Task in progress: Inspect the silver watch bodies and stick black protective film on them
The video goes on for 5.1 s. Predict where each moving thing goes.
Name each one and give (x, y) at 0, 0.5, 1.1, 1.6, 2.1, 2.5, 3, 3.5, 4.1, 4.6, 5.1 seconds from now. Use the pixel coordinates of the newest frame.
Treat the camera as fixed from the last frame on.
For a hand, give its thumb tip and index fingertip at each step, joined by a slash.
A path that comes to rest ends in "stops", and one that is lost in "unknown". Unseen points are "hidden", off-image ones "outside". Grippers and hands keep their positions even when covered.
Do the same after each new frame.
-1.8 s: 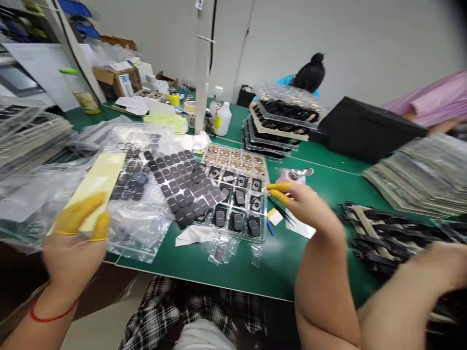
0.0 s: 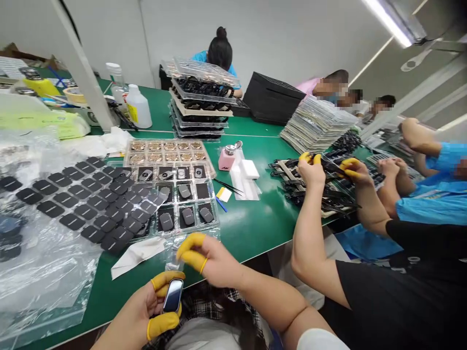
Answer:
silver watch body: (173, 296) (129, 297) (150, 293) (74, 277) (39, 243) (64, 231) (100, 249) (123, 193) (132, 202) (137, 198) (146, 202)
sheet of black protective films: (91, 202) (91, 202) (91, 202) (91, 202) (92, 224) (92, 255) (146, 252) (147, 249) (162, 228) (164, 236) (171, 240)
white wiping cloth: (137, 256) (137, 256) (117, 291) (142, 261) hidden hidden hidden hidden hidden hidden hidden
left hand: (179, 308)/(184, 273) (133, 313)/(129, 280) (148, 301)/(148, 273) (88, 279)/(68, 264) (56, 244)/(38, 233) (78, 233)/(50, 219) (103, 259)/(89, 230) (131, 195)/(117, 178) (141, 206)/(131, 189) (147, 201)/(140, 188) (150, 210)/(148, 189)
right hand: (184, 252)/(181, 257) (156, 256)/(150, 257) (133, 292)/(122, 299) (149, 245)/(139, 233) (126, 264)/(109, 264) (109, 349)/(97, 326) (176, 182)/(174, 165) (196, 204)/(187, 180) (195, 192)/(193, 190) (198, 191)/(199, 194) (205, 195)/(206, 192)

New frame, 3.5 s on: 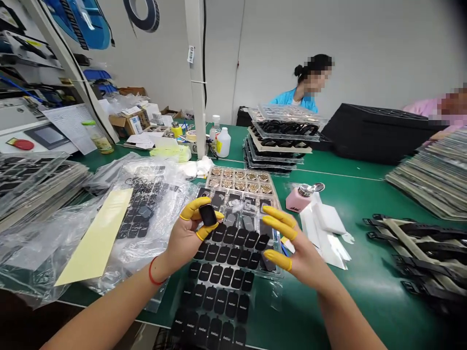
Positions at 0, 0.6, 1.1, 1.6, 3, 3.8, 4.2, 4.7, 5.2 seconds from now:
silver watch body: (208, 215) (209, 223) (212, 219) (219, 226) (233, 254) (231, 252) (232, 251) (268, 227) (268, 229)
sheet of black protective films: (223, 282) (235, 264) (233, 273) (237, 279) (241, 280) (242, 278) (242, 286) (238, 289) (233, 293)
left hand: (216, 221)/(208, 202) (217, 230)/(212, 212) (222, 227)/(215, 211) (224, 237)/(222, 214) (235, 261)/(237, 234) (235, 262)/(237, 235) (235, 262)/(238, 239) (233, 259)/(238, 241) (238, 262)/(244, 254)
right hand: (268, 249)/(263, 220) (266, 233)/(261, 229) (267, 231)/(266, 234) (272, 237)/(271, 232) (226, 233)/(228, 240) (228, 235)/(230, 240) (225, 252)/(224, 232) (271, 220)/(268, 220) (268, 211)/(266, 206)

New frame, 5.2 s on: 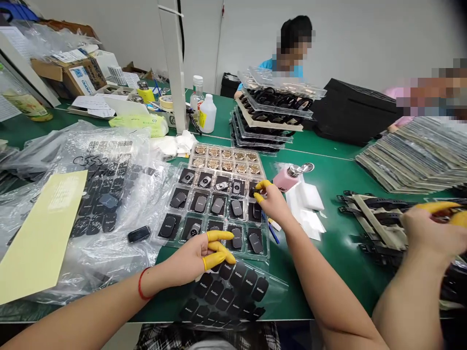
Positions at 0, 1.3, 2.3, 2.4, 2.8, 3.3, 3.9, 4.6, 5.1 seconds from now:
silver watch body: (256, 190) (185, 333) (186, 316) (180, 314) (178, 318) (179, 308) (216, 327) (214, 332) (216, 326)
sheet of black protective films: (226, 294) outside (218, 331) (214, 324) (218, 321) (216, 319) (235, 345) (236, 344) (231, 329)
white wiping cloth: hidden (193, 277) (198, 294) stops
left hand: (229, 254)/(234, 241) outside/(196, 298) (200, 333)/(196, 285) (194, 328)/(188, 280) (188, 330)/(185, 284) (190, 324)/(183, 273) (225, 349)/(224, 292) outside/(224, 293) (225, 344)/(224, 293)
right hand: (257, 194)/(254, 189) (211, 269)/(204, 270) (235, 286)/(229, 274) (240, 313)/(233, 289) (246, 299)/(241, 302) (246, 308)/(242, 311) (217, 311)/(221, 314) (216, 311)/(221, 312) (205, 342)/(206, 294)

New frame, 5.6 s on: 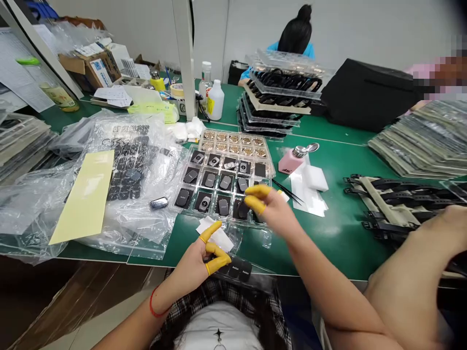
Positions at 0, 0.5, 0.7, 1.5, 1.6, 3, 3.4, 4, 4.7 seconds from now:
silver watch body: (244, 207) (251, 192) (253, 187) (261, 169) stops
silver watch body: (245, 167) (245, 167) (247, 166) (220, 251) (220, 252) (202, 263) (213, 257) (205, 251) (203, 252)
sheet of black protective films: (239, 272) (237, 275) (236, 274) (235, 281) (235, 285) hidden (231, 285) (230, 268) (227, 263)
white wiping cloth: (217, 234) (217, 234) (217, 234) (217, 234) (217, 234) (203, 256) (212, 223) (209, 226) (209, 226)
left hand: (230, 259)/(221, 224) (227, 249)/(228, 232) (226, 249)/(227, 233) (229, 263)/(229, 238) (227, 268)/(227, 241) (220, 274)/(222, 249) (222, 270)/(217, 242) (213, 266)/(209, 236) (213, 268)/(209, 237)
right hand: (245, 197)/(243, 192) (247, 164)/(243, 163) (247, 167)/(244, 162) (232, 243)/(229, 250) (243, 226)/(238, 230) (213, 264)/(206, 267) (224, 230)/(220, 221) (244, 249)/(232, 236) (241, 255)/(238, 252)

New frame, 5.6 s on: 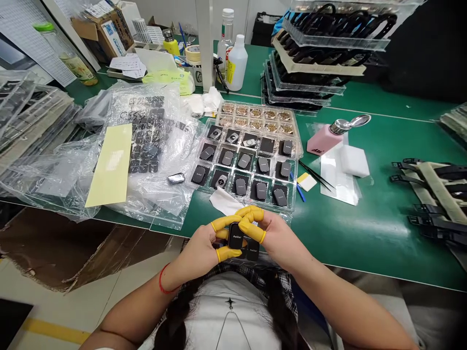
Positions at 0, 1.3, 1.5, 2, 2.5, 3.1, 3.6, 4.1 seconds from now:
silver watch body: (236, 236) (240, 235) (250, 198) (265, 140) (268, 144) stops
silver watch body: (250, 142) (250, 142) (250, 142) (250, 142) (224, 195) (233, 230) (224, 231) (220, 232)
sheet of black protective films: (250, 252) (255, 255) (246, 239) (241, 244) (234, 239) (243, 259) (244, 266) hidden
white wiping cloth: (225, 202) (225, 202) (225, 202) (225, 202) (225, 202) (225, 202) (225, 202) (222, 220)
left hand: (243, 252)/(242, 218) (248, 253)/(248, 221) (239, 231)/(232, 201) (232, 224)/(236, 213) (226, 221)/(227, 199) (242, 244)/(245, 210) (230, 244)/(231, 219) (230, 246)/(231, 223)
right hand: (238, 224)/(240, 230) (235, 220)/(230, 224) (251, 186)/(249, 177) (252, 140)/(251, 142) (231, 199)/(223, 196) (237, 225)/(232, 225) (258, 218)/(252, 213) (227, 233)/(223, 235)

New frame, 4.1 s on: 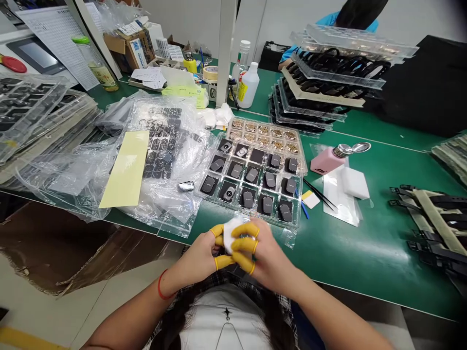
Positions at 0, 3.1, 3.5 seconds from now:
silver watch body: (228, 243) hidden (248, 241)
white wiping cloth: (233, 231) (272, 248) (269, 236)
right hand: (235, 244)/(232, 247) (268, 254)/(262, 246) (265, 231)/(260, 232)

